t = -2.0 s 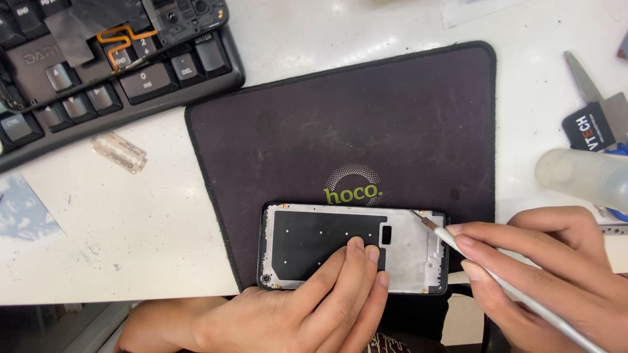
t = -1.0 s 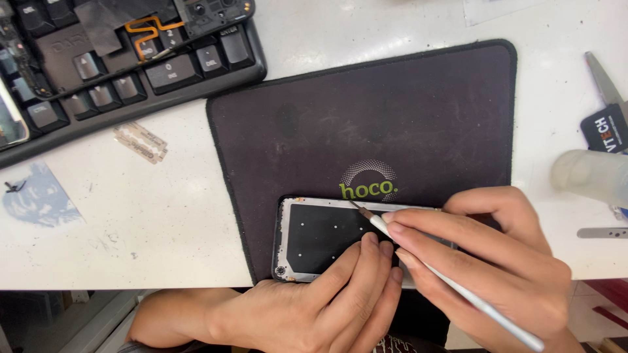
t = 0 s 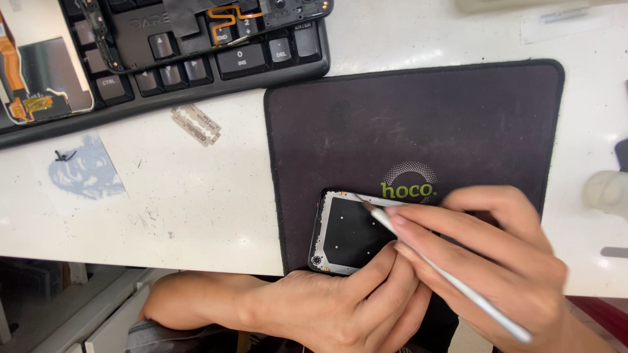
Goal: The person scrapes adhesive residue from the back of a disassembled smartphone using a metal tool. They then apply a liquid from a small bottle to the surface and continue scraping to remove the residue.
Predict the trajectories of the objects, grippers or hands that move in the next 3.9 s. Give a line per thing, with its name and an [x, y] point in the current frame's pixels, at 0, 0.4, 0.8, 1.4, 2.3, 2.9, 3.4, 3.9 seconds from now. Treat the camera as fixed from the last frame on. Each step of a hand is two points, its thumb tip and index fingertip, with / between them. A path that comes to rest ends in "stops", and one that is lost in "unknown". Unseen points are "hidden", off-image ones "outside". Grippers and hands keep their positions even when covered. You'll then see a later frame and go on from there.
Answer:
silver craft knife: [442, 271] [429, 270] [413, 264] [431, 247] [453, 250] [523, 324] [515, 312] [545, 287]
left hand: [405, 305]/[417, 266] [403, 300]/[420, 268] [403, 304]/[409, 264] [402, 301]/[407, 259] [405, 296]/[425, 257] [381, 299]/[409, 257] [387, 291]/[405, 258] [404, 318]/[427, 273]
right hand: [407, 242]/[405, 216] [395, 242]/[394, 220] [376, 234]/[369, 211] [390, 233]/[375, 207] [420, 238]/[407, 207] [495, 288]/[513, 274] [490, 271]/[502, 254] [512, 261]/[517, 220]

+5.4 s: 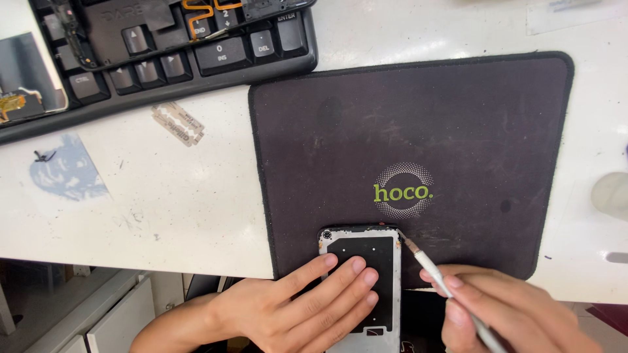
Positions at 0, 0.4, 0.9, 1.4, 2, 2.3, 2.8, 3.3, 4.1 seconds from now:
silver craft knife: [459, 300] [468, 294] [477, 292] [485, 286] [450, 296] [443, 291] [439, 286] [440, 286] [430, 290]
right hand: [444, 292]/[448, 273] [460, 284]/[457, 267] [456, 283]/[452, 263] [456, 275]/[447, 255] [430, 275]/[424, 259] [423, 278]/[419, 256] [421, 276]/[417, 255] [418, 275]/[415, 254] [405, 276]/[403, 254]

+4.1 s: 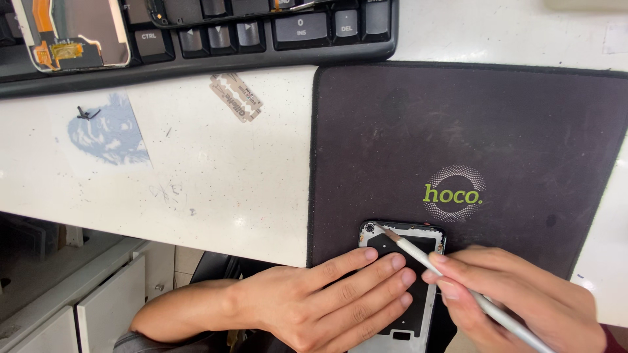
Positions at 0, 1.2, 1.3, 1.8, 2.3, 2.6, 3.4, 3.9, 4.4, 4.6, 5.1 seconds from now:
silver craft knife: [467, 291] [471, 293] [467, 293] [487, 287] [484, 296] [484, 295] [477, 295] [492, 249] [494, 285] [477, 281] [485, 281]
right hand: [440, 275]/[441, 253] [446, 278]/[443, 259] [444, 274]/[442, 255] [446, 268]/[442, 249] [447, 271]/[442, 251] [452, 277]/[452, 258] [442, 265]/[441, 246] [455, 248]/[439, 225] [466, 266]/[459, 245] [451, 264]/[446, 242] [459, 265]/[455, 245]

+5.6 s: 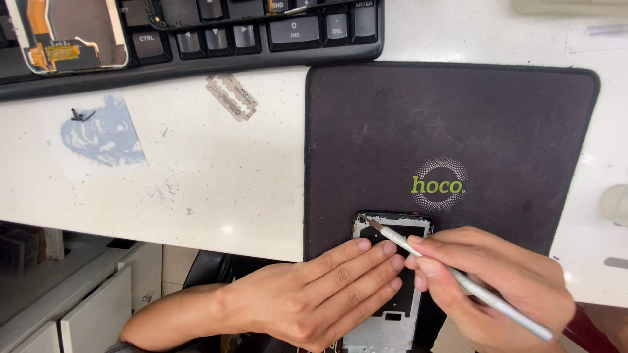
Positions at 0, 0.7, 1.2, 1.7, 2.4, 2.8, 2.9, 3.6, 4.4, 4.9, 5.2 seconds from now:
black and silver smartphone frame: [387, 290] [389, 288] [388, 292] [386, 287] [386, 288] [387, 290] [388, 288] [385, 284] [475, 323] [455, 319] [440, 287]
silver craft knife: [456, 277] [464, 264] [475, 276] [471, 275] [487, 278] [434, 264] [424, 263] [443, 250] outside [475, 347] [443, 332]
left hand: [360, 296]/[396, 274] [356, 296]/[394, 271] [361, 294]/[396, 273] [359, 293]/[395, 270] [364, 295]/[396, 272] [361, 297]/[397, 274] [363, 295]/[398, 276] [356, 293]/[392, 271] [392, 297]/[362, 187] outside [392, 330]/[405, 312]
right hand: [424, 251]/[422, 232] [434, 247]/[434, 224] [449, 251]/[445, 229] [448, 255]/[451, 235] [459, 269]/[452, 245] [403, 270]/[400, 242] [396, 264]/[389, 238] [406, 270]/[404, 237] [507, 324]/[518, 329] [477, 341]/[472, 329] [440, 325]/[440, 318]

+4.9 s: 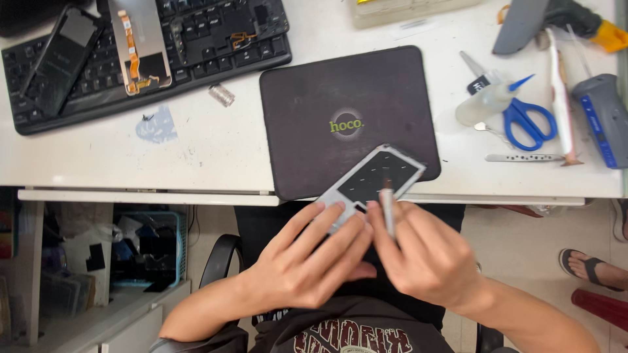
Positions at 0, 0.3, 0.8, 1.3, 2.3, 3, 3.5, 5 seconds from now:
black and silver smartphone frame: [365, 190] [364, 185] [353, 188] [353, 191] [354, 187] stops
silver craft knife: [390, 218] [371, 218] [472, 191] [463, 204] [463, 206] [469, 197] [462, 192] [407, 191]
left hand: [370, 268]/[359, 230] [340, 229]/[340, 203] [340, 217]/[346, 192] [349, 214]/[350, 190] [347, 213]/[353, 191] [346, 213]/[350, 192] [348, 210]/[351, 190] [336, 207]/[343, 190]
right hand: [394, 218]/[381, 200] [372, 217]/[364, 203] [502, 186]/[457, 165] [433, 187]/[439, 172] [431, 188]/[438, 178] [432, 179]/[436, 168] [425, 183]/[428, 169] [378, 185]/[382, 173]

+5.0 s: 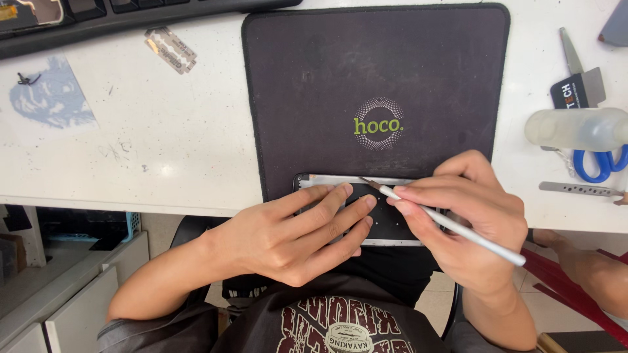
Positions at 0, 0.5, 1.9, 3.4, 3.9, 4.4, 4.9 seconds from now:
silver craft knife: [442, 220] [425, 223] [382, 240] [489, 221] [480, 218] [493, 225] [480, 224]
left hand: [350, 238]/[360, 217] [351, 240]/[360, 219] [355, 247]/[343, 229] [369, 252]/[371, 222] [371, 252]/[372, 220] [368, 254]/[372, 222] [366, 255]/[370, 224]
right hand: [401, 204]/[409, 191] [387, 209]/[393, 192] [337, 213]/[338, 191] [440, 205]/[450, 185] [436, 207]/[445, 186] [440, 199]/[446, 180] [429, 203]/[435, 185]

